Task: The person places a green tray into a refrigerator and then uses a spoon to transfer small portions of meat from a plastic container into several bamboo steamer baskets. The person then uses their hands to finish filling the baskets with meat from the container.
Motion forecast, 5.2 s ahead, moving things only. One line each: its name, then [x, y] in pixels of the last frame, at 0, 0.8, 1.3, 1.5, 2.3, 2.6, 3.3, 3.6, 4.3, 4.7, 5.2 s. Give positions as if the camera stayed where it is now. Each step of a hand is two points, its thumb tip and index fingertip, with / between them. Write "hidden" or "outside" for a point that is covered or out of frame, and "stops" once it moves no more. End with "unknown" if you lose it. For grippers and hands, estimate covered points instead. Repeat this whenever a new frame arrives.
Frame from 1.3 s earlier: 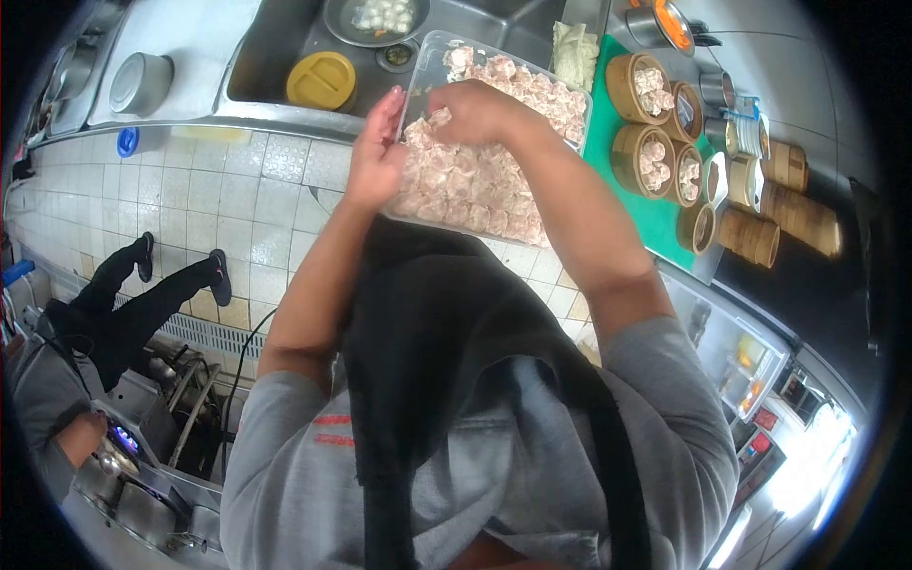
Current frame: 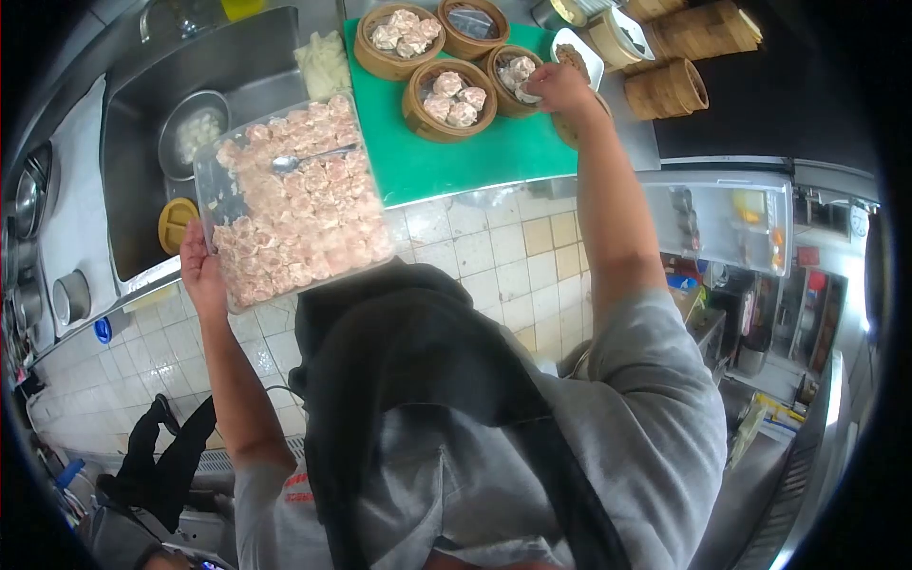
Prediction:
clear plastic container of meat dumplings: [292, 202] [288, 204] [280, 205] [283, 206] [267, 215] [263, 220] [260, 222] stops
metal spoon: [309, 157] [309, 157] [304, 156] [308, 158] hidden hidden hidden hidden [217, 212] [217, 225] [217, 227]
pink meat dumpling: [529, 88] [515, 72] [530, 90] stops
left hand: [214, 255]/[195, 220] [214, 264]/[194, 237] [238, 295]/[236, 271] [240, 297]/[239, 269] [215, 289]/[227, 265] stops
right hand: [525, 88]/[534, 80] [490, 90]/[495, 84] [313, 161]/[314, 152] [318, 157]/[317, 152] [226, 210]/[218, 213] [221, 192]/[217, 195] [222, 200]/[226, 198] [221, 206]/[228, 205] [213, 205]/[214, 205] [209, 215]/[210, 217] [212, 220]/[212, 219]

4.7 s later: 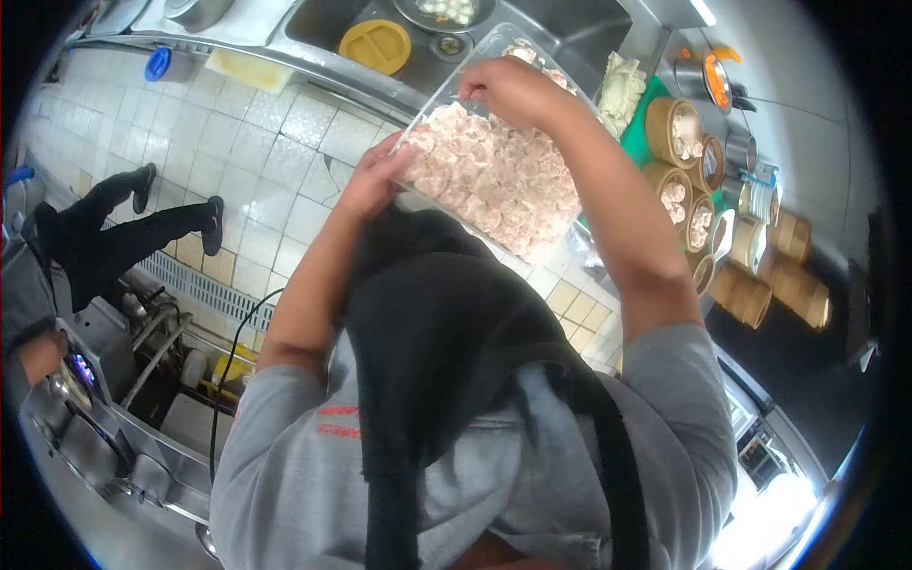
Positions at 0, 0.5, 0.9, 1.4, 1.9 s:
metal spoon: [476, 105] [475, 107] [493, 83] [519, 83] [519, 83]
right hand: [477, 90]/[469, 90] [472, 95]/[468, 93] [514, 85]/[504, 76] [444, 107]/[449, 95] [454, 102]/[457, 96]

